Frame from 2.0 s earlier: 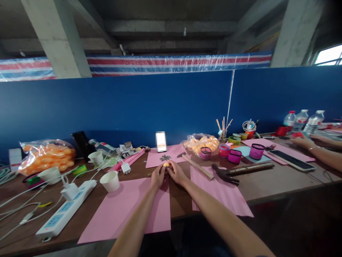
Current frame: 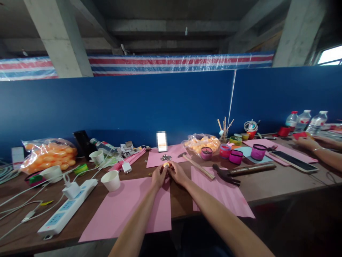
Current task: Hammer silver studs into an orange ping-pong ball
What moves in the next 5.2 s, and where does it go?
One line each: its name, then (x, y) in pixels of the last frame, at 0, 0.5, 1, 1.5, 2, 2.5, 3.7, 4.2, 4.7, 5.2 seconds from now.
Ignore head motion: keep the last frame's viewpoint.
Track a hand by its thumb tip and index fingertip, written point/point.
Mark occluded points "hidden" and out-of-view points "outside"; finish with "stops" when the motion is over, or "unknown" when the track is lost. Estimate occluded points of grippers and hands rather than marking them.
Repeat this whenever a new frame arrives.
right hand: (169, 168)/(168, 161) (169, 169)/(167, 164) (170, 165)/(167, 164) (170, 166)/(169, 166) (169, 168)/(169, 164) (170, 166)/(168, 167) (170, 165)/(167, 170) (170, 165)/(167, 169) (170, 166)/(168, 165) (169, 168)/(168, 163)

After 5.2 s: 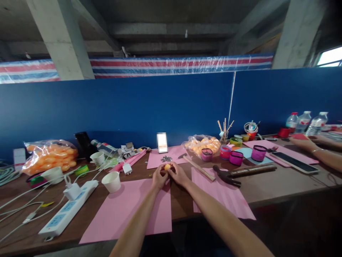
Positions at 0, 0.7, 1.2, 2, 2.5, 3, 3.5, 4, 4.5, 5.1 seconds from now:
left hand: (167, 172)/(167, 165) (167, 172)/(167, 164) (166, 171)/(167, 164) (166, 167)/(168, 167) (170, 170)/(166, 167) (167, 168)/(169, 168) (167, 168)/(167, 164) (169, 170)/(167, 163) (155, 165)/(159, 162) (141, 168)/(152, 162)

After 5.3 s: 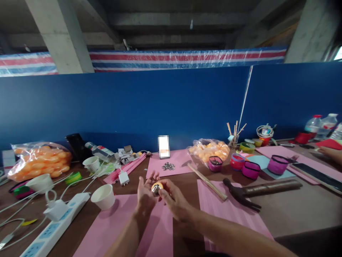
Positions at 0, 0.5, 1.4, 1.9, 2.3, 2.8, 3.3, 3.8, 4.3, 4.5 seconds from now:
orange ping-pong ball with a few studs: (157, 188) (175, 163) (177, 161) (177, 161) (175, 161) (176, 161) stops
ball covered in silver studs: (149, 154) (149, 154) (152, 153) (153, 152) (159, 162) (161, 167) (164, 167) (168, 168) stops
left hand: (143, 176)/(155, 171) (154, 166)/(156, 165) (149, 154)/(151, 150) (154, 153)/(152, 148) (159, 159)/(162, 163) (160, 164)/(163, 167) (166, 168)/(164, 162) stops
right hand: (162, 189)/(158, 187) (176, 166)/(176, 164) (180, 164)/(177, 159) (180, 164)/(177, 160) (177, 164)/(176, 160) (178, 163)/(177, 161) (170, 165)/(166, 163) (169, 169)/(168, 164) (170, 171)/(169, 163) (170, 172)/(168, 165)

